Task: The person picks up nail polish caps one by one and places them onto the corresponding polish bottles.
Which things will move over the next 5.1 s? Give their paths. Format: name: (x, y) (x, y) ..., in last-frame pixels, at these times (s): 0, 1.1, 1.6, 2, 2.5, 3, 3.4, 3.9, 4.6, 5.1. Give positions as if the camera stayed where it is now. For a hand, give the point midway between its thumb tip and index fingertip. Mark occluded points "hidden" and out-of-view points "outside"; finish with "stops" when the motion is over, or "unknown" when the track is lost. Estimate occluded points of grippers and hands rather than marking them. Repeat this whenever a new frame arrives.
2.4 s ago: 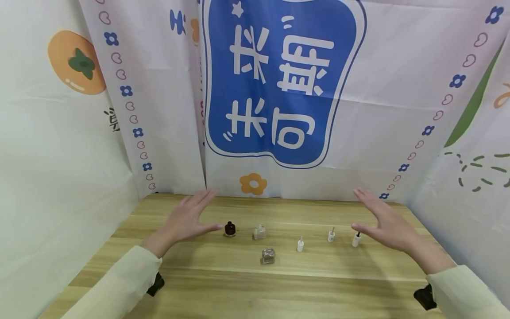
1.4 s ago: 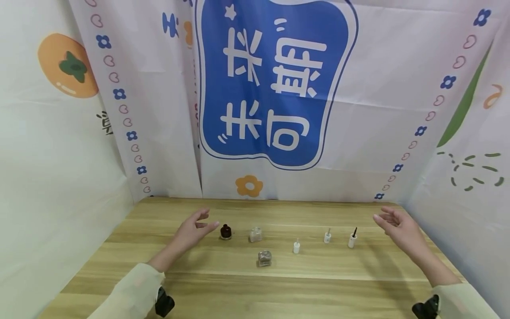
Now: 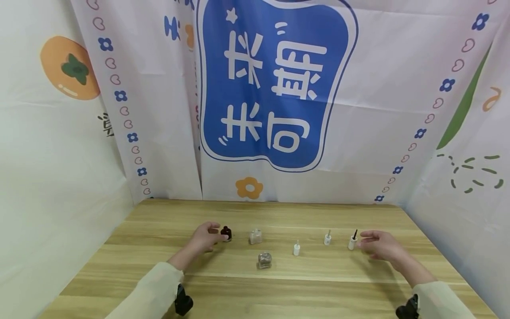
dark red nail polish bottle: (226, 234) (226, 234) (227, 233) (228, 234) (228, 230) (226, 226) (231, 230) (245, 236) (263, 246) (270, 253)
white cap with dark red brush: (352, 242) (353, 241) (353, 241) (354, 240) (357, 235) (355, 232) (343, 232) (328, 233) (309, 236) (301, 239)
left hand: (216, 231) (219, 234) (219, 234) (221, 234) (221, 231) (218, 226) (224, 228) (239, 237) (257, 247) (264, 253)
right hand: (352, 238) (342, 244) (343, 243) (343, 242) (346, 237) (343, 234) (331, 234) (315, 235) (298, 241) (289, 243)

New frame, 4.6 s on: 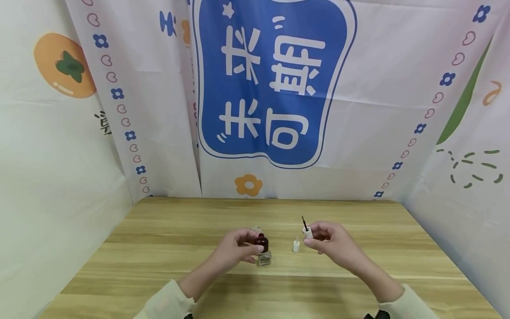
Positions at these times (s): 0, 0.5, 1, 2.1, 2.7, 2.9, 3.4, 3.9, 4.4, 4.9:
dark red nail polish bottle: (262, 244) (268, 251) (269, 252) (270, 255) (272, 257) (273, 257) (272, 258) (275, 261) stops
white cap with dark red brush: (308, 233) (300, 236) (300, 237) (295, 243) (295, 243) (294, 242) (296, 242) (293, 245) (287, 244) (284, 245)
left hand: (256, 245) (263, 250) (264, 251) (265, 255) (267, 257) (267, 257) (268, 257) stops
right hand: (297, 238) (288, 241) (286, 240) (284, 247) (283, 247) (283, 246) (284, 246) (280, 248) (276, 248) (273, 250)

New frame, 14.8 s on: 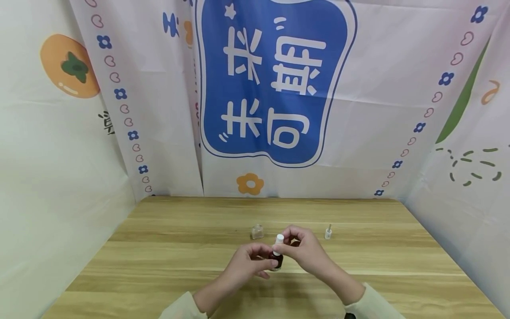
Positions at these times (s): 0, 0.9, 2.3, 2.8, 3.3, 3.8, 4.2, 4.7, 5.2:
dark red nail polish bottle: (277, 261) (277, 262) (278, 263) (278, 261) (277, 262) (275, 259) (271, 255) (263, 249) (250, 244)
white cap with dark red brush: (279, 243) (279, 245) (279, 246) (280, 244) (279, 244) (277, 242) (273, 238) (264, 233) (251, 229)
left hand: (271, 257) (271, 259) (272, 260) (272, 259) (271, 258) (269, 256) (265, 251) (256, 246) (244, 241)
right hand: (269, 245) (268, 243) (270, 246) (269, 244) (268, 244) (267, 241) (265, 238) (255, 232) (242, 228)

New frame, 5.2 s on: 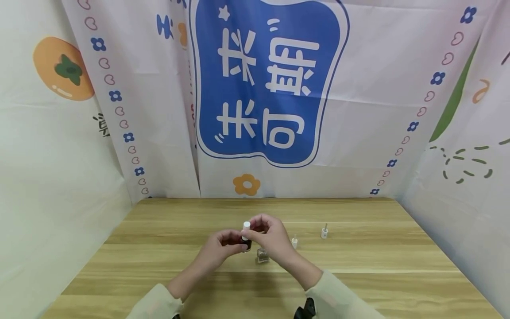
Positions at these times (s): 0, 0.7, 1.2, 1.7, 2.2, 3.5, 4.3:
dark red nail polish bottle: (246, 244) (230, 238) (226, 240) (224, 240) stops
white cap with dark red brush: (246, 229) (229, 224) (225, 226) (224, 227) (222, 229) stops
left hand: (240, 241) (225, 235) (220, 235) (219, 237) (217, 238) (217, 239) (211, 229)
right hand: (237, 228) (221, 222) (217, 223) (216, 225) (214, 226) (212, 227) (219, 220)

